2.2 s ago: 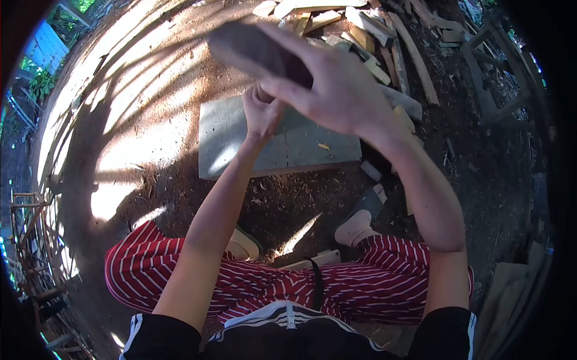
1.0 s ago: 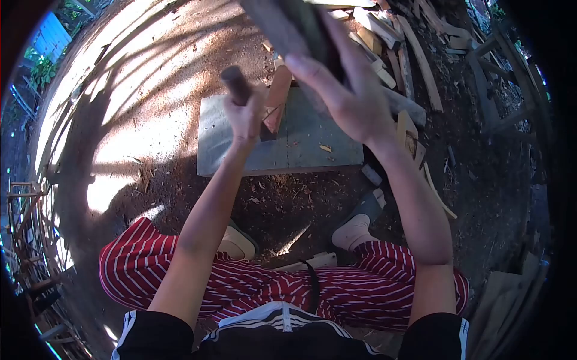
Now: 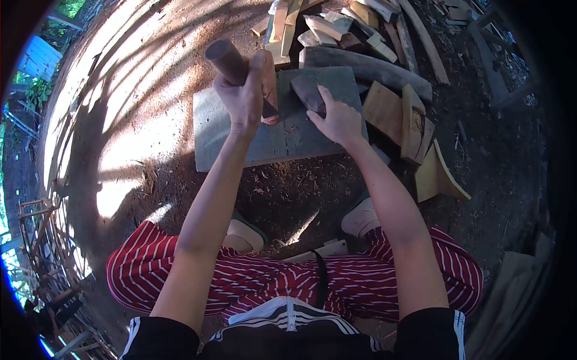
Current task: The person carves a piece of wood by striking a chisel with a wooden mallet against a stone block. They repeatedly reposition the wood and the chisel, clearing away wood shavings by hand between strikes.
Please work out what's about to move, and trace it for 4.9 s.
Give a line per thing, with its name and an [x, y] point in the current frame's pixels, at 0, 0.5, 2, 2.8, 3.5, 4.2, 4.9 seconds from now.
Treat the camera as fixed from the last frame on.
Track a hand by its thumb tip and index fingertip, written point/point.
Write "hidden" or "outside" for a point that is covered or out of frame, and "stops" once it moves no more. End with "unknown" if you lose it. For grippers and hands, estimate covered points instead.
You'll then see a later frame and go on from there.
dark wooden block mallet: [311, 95] [311, 94] [311, 96] [307, 49] [351, 31] [247, 22] [247, 7]
wooden-handled chisel: [241, 81] [243, 78] [253, 80] [243, 88] [262, 87] hidden hidden
left hand: [259, 54]/[254, 65] [258, 52]/[259, 67] [269, 57]/[260, 68] [257, 63]/[254, 77] [285, 71]/[270, 73] unknown
right hand: [312, 114]/[323, 87] [312, 115]/[325, 88] [312, 116]/[324, 89] [303, 75]/[322, 38] [395, 39]/outside [272, 73]/[266, 18] [260, 68]/outside

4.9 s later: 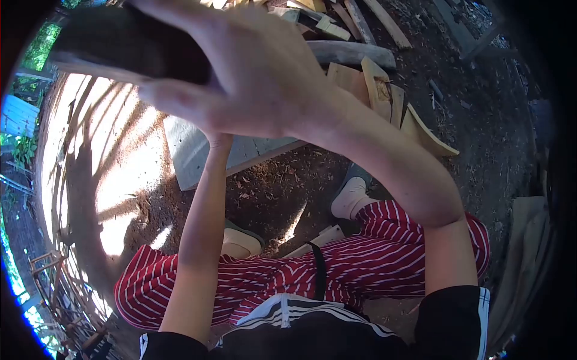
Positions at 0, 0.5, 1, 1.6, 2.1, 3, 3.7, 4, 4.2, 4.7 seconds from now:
dark wooden block mallet: [140, 47] [175, 70] [148, 45] [150, 34] [180, 68] [175, 60] [187, 73] [163, 45] [210, 62] [275, 86]
wooden-handled chisel: hidden hidden [208, 103] [206, 96] [207, 99] [208, 97] [208, 98] [206, 97] [189, 119] [211, 112]
right hand: [164, 88]/[148, 20] [181, 97]/[178, 38] [152, 86]/[151, 9] [150, 76]/[143, 10] [188, 90]/[180, 36] [180, 90]/[177, 29] [200, 100]/[193, 48] [182, 97]/[180, 35] [211, 98]/[217, 50] [284, 107]/[288, 77]

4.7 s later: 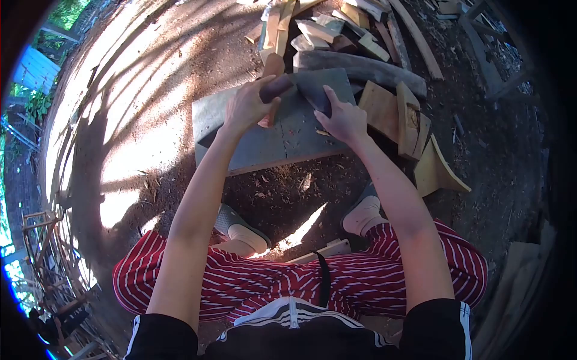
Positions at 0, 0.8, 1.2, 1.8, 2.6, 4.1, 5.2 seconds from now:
dark wooden block mallet: [315, 93] [315, 98] [315, 98] [314, 98] [315, 97] [314, 98] [225, 61]
wooden-handled chisel: [248, 105] [237, 90] [239, 107] [245, 110] [240, 105] [234, 97] [247, 92]
left hand: [278, 98]/[269, 77] [258, 70]/[250, 73] [250, 84]/[243, 92] [258, 89]/[252, 96] [254, 88]/[249, 95] [246, 77]/[241, 88] [266, 84]/[259, 86]
right hand: [320, 116]/[329, 87] [317, 116]/[327, 89] [318, 117]/[328, 90] [318, 117]/[330, 91] [318, 117]/[328, 92] [318, 117]/[329, 92] [240, 93]/[240, 33]

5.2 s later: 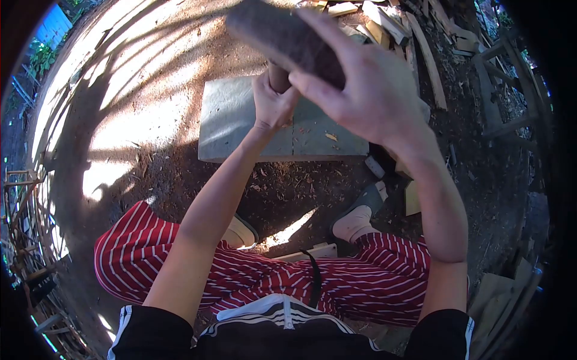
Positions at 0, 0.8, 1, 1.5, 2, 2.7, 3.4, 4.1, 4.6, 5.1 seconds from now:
dark wooden block mallet: [290, 43] [302, 25] [298, 55] [305, 24] [294, 63] [288, 69] [332, 105] stops
wooden-handled chisel: [279, 81] [287, 84] [278, 89] [274, 89] hidden hidden [275, 90] [276, 101] [277, 93] [284, 91]
left hand: [301, 78]/[292, 79] [305, 84]/[293, 82] [301, 82]/[294, 81] [292, 87]/[276, 77] [300, 86]/[281, 75] [293, 85]/[283, 75] [295, 78]/[289, 84] [292, 85]/[286, 92] [291, 73]/[285, 78] [303, 73]/[295, 80]
right hand: [300, 78]/[309, 23] [302, 73]/[317, 13] [303, 94]/[320, 42] [312, 80]/[328, 6] [302, 101]/[316, 45] [297, 104]/[304, 42] [327, 118]/[344, 102] stops

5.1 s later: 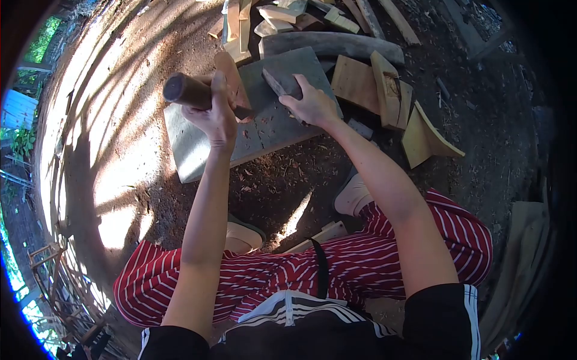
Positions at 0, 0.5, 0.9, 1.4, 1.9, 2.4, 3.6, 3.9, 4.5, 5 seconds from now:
dark wooden block mallet: [283, 85] [283, 85] [283, 85] [282, 84] [240, 17] [124, 47] [171, 18] [176, 51] [198, 60] [221, 9]
wooden-handled chisel: [208, 99] [207, 102] [207, 101] [207, 100] [212, 94] hidden [218, 94] [218, 91] [218, 85] [219, 80]
left hand: [219, 73]/[216, 83] [216, 77]/[214, 87] [215, 77]/[212, 86] [217, 74]/[214, 84] [226, 74]/[220, 80] [227, 73]/[218, 77] [247, 83]/[232, 86] [230, 79]/[209, 85] [236, 69]/[219, 72] [242, 75]/[228, 71]
right hand: [282, 100]/[296, 77] [282, 101]/[296, 77] [282, 101]/[296, 78] [281, 101]/[296, 77] [227, 54]/[243, 18] [166, 101]/[148, 43] [191, 78]/[204, 13] [232, 105]/[240, 57] [230, 94]/[243, 43] [166, 67]/[190, 1]

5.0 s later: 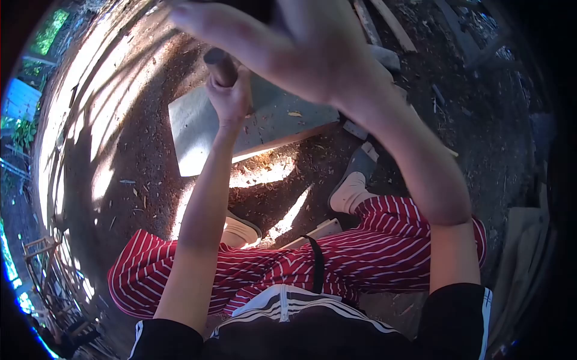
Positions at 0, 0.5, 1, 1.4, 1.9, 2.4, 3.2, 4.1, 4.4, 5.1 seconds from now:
dark wooden block mallet: [239, 6] [213, 53] [252, 9] [228, 20] [210, 50] [212, 66] [225, 44] [225, 69] [287, 70] [286, 82]
wooden-handled chisel: [225, 75] [221, 84] [227, 76] [228, 79] [223, 90] [225, 86] [229, 81] [206, 91] [173, 110] [218, 110]
left hand: [248, 71]/[235, 67] [245, 74]/[233, 76] [249, 74]/[243, 76] [246, 71]/[241, 74] [243, 75]/[239, 82] [236, 71]/[229, 73] [249, 70]/[246, 71] [216, 79]/[216, 78] [168, 86]/[165, 97] [232, 87]/[226, 94]
right hand: [192, 46]/outside [236, 78]/[251, 34] [197, 55]/[220, 6] [197, 66]/[225, 15] [228, 85]/[243, 26] [227, 87]/[244, 37] [240, 77]/[265, 34] [248, 106]/[265, 61] [282, 88]/[302, 67] [289, 100]/[306, 85]

